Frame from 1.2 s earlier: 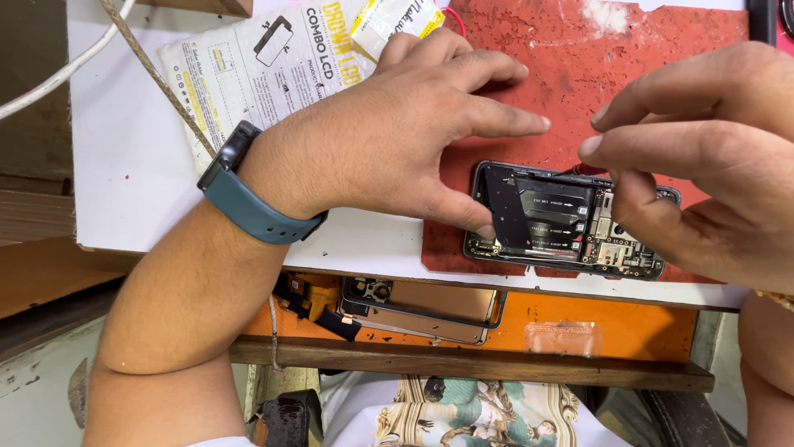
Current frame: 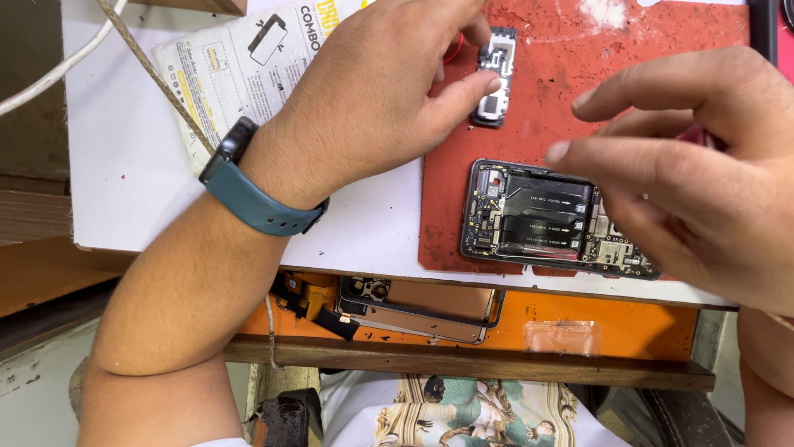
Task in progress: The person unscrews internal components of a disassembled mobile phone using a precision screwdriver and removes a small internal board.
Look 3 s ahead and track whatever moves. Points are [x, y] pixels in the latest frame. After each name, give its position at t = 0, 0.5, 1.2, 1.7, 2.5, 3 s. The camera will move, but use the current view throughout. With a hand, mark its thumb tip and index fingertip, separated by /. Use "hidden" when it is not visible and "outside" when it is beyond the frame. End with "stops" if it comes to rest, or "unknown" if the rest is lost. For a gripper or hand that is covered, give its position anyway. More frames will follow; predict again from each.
red precision screwdriver: [697, 137] [607, 151] [622, 148] [620, 151] hidden hidden
left hand: [493, 84]/[485, 34] [498, 119]/[530, 48] [494, 118]/[521, 66] [491, 120]/[520, 65] [492, 122]/[515, 69] [488, 123]/[514, 70]
right hand: [605, 162]/[571, 141] [623, 144]/[597, 92] [626, 155]/[619, 68] [627, 165]/[623, 79] [656, 159]/[661, 78] [723, 45]/[707, 56]

